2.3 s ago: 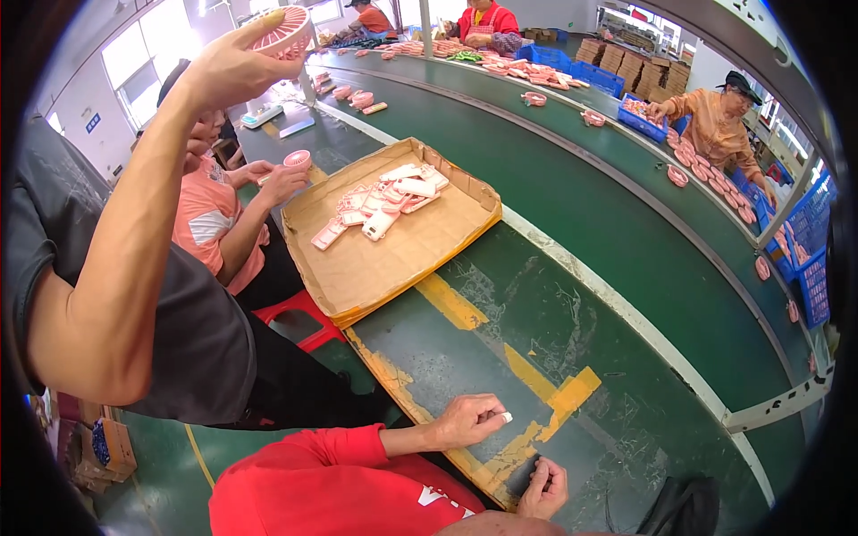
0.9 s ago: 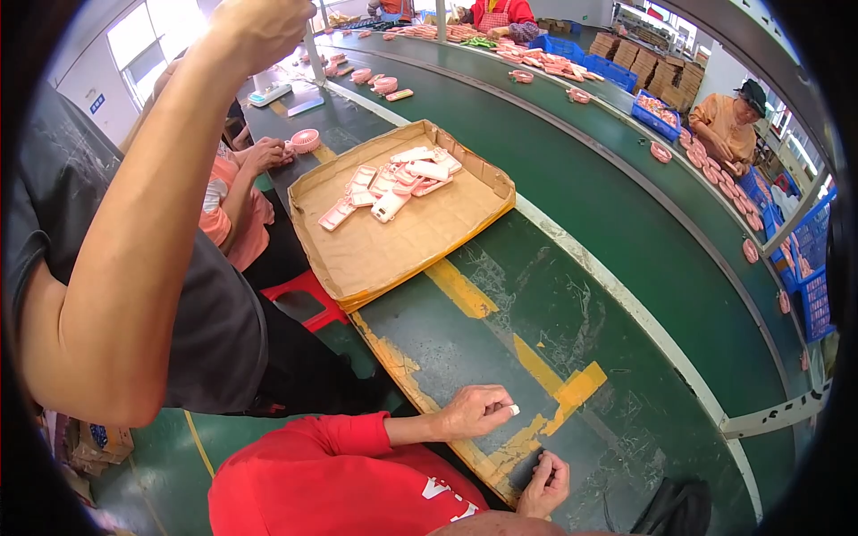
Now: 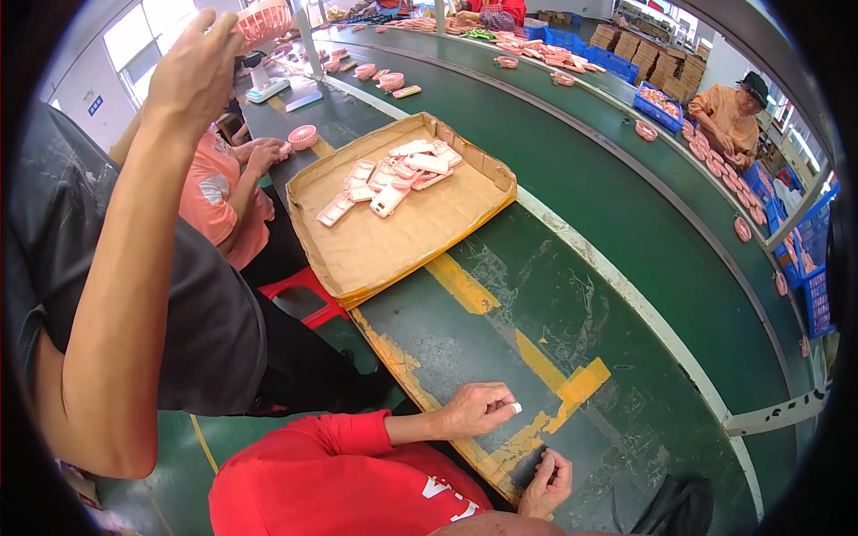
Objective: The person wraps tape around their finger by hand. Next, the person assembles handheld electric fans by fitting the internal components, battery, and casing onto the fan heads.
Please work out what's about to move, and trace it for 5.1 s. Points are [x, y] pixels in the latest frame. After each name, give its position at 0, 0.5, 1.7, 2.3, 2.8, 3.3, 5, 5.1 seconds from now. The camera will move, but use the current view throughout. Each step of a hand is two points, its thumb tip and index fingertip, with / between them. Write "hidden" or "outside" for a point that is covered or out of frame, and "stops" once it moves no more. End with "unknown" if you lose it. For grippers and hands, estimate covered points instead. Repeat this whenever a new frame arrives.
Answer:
pink fan handle with battery and circuit board: [406, 91] [406, 91] [406, 91] [406, 91] [406, 91] [406, 91] [478, 120] [474, 121]
left hand: [514, 408]/[505, 408] [515, 407]/[505, 408] [512, 403]/[506, 400] [505, 388]/[507, 390] [521, 417]/[520, 410] [526, 439]/[523, 434] [472, 131]/[466, 119] [469, 128]/[461, 117]
right hand: [550, 458]/[545, 457] [550, 458]/[546, 455] [548, 457]/[544, 454] [547, 453]/[545, 449] [547, 458]/[546, 453] [539, 446]/[534, 436] [558, 421]/[563, 414] [557, 423]/[562, 416]

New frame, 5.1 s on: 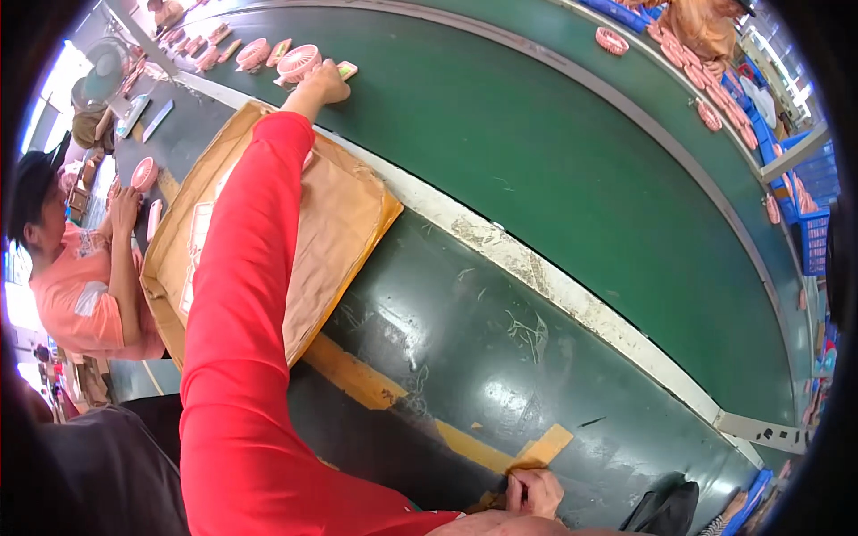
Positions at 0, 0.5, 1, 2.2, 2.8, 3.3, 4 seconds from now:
round pink fan head: [299, 62] [356, 109] [604, 418] [508, 449] [474, 526] [495, 526] [517, 496]
pink fan handle with battery and circuit board: [345, 71] [448, 94] [545, 470] [498, 522] outside outside outside
left hand: [340, 83]/[328, 69] [451, 111]/[447, 96] [531, 453]/[555, 445] [510, 462]/[510, 424] [475, 535]/[491, 497] [497, 533]/[500, 491] [479, 527]/[490, 522]
right hand: [513, 477]/[516, 476] [514, 467]/[516, 470] [570, 492]/[574, 477] [495, 514]/[509, 506] [514, 523]/[491, 513] outside/[468, 521] [488, 515]/[483, 505]

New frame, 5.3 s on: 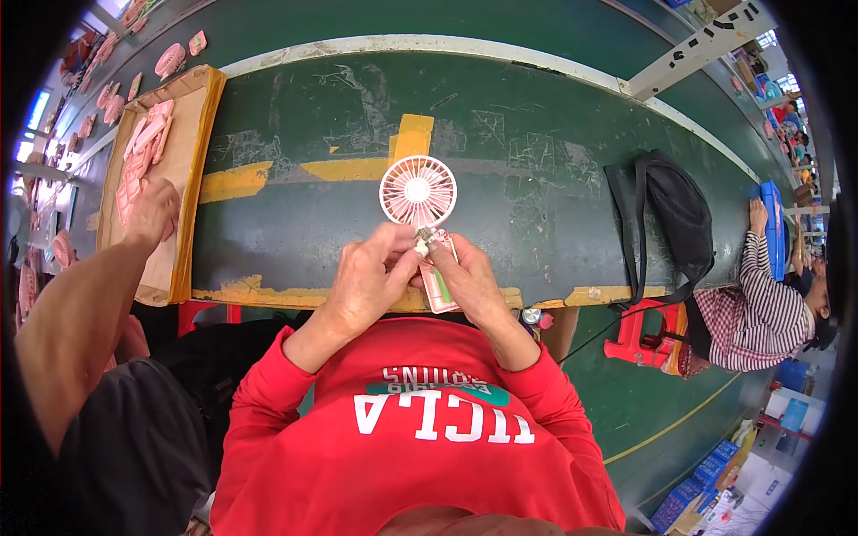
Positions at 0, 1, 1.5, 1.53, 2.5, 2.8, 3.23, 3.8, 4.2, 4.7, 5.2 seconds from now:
round pink fan head: [418, 192] [416, 190] [415, 190] [415, 190] [412, 194] [413, 193] [412, 192] [431, 189] [436, 189] [434, 185] [447, 182]
left hand: [414, 251]/[414, 240] [402, 249]/[400, 246] [405, 252]/[401, 249] [405, 253]/[401, 249] [410, 271]/[425, 247] [415, 278]/[428, 247] [420, 269]/[438, 241] [396, 260]/[401, 241] [421, 284]/[422, 273] [398, 263]/[395, 251] [154, 132]/[141, 124]
right hand: [433, 241]/[422, 244] [450, 231]/[422, 242] [445, 240]/[423, 241] [445, 240]/[423, 242] [430, 266]/[418, 247] [431, 266]/[418, 244] [433, 259]/[419, 243] [439, 238]/[423, 239] [441, 238]/[426, 239] [437, 235]/[423, 232] [449, 230]/[433, 229]

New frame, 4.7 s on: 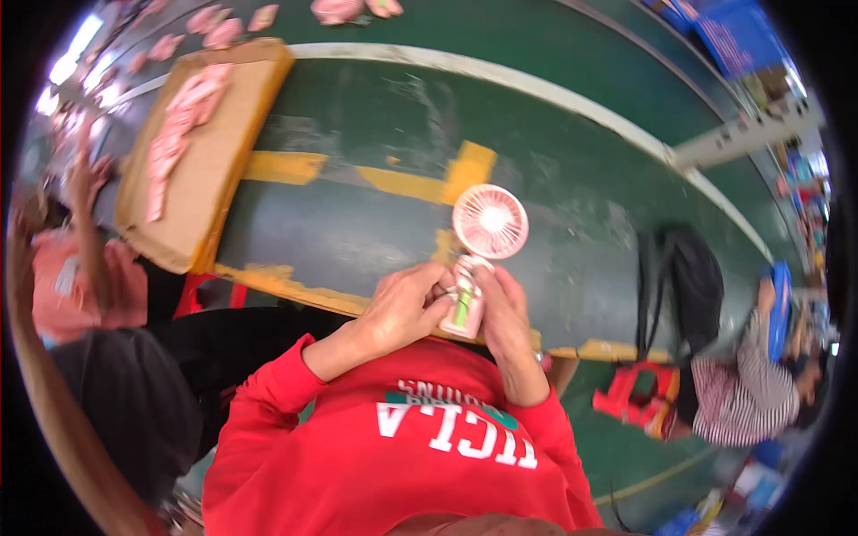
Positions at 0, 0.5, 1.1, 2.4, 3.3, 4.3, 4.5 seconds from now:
pink handle cover with display window: hidden hidden hidden [401, 271] [410, 277] [465, 290] [463, 290]
left hand: [442, 288]/[442, 276] [219, 86]/[207, 74] [209, 86]/[205, 72] [367, 273]/[395, 242] [398, 304]/[385, 270] [459, 321]/[453, 268] [459, 321]/[452, 268]
right hand: [483, 270]/[468, 263] [495, 267]/[478, 262] [489, 267]/[473, 261] [491, 264]/[472, 259] [485, 272]/[467, 258] [477, 286]/[468, 256] [475, 298]/[466, 256]

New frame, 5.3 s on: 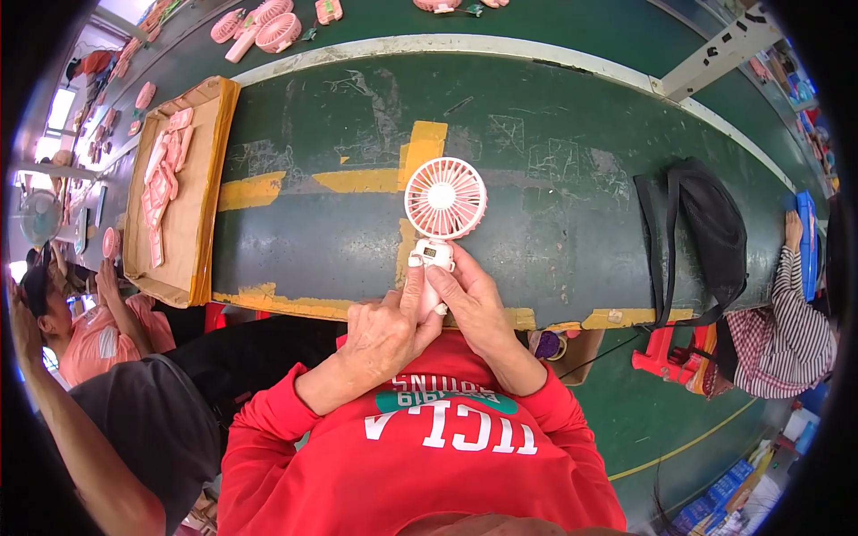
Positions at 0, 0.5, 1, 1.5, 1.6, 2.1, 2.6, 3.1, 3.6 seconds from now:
round pink fan head: [445, 198] [475, 198] [496, 217] [501, 220] [499, 216] [506, 220] [493, 199] [477, 186] [480, 191]
pink fan handle with battery and circuit board: [433, 281] [445, 284] [451, 295] [456, 298] [455, 292] [458, 294] [455, 274] [448, 268] [445, 268]
pink handle cover with display window: [428, 273] [438, 279] [444, 292] [450, 296] [449, 290] [452, 292] [450, 270] [443, 264] [440, 264]
left hand: [430, 314]/[413, 262] [443, 298]/[438, 301] [448, 317]/[432, 301] [455, 322]/[438, 301] [455, 320]/[440, 300] [456, 312]/[443, 272] [457, 302]/[435, 252] [447, 296]/[427, 250] [438, 294]/[424, 247]
right hand: [434, 271]/[428, 240] [453, 271]/[445, 239] [454, 283]/[450, 251] [455, 285]/[453, 256] [453, 281]/[452, 252] [456, 281]/[456, 253] [458, 254]/[459, 230] [457, 268]/[458, 230] [458, 265]/[458, 232]

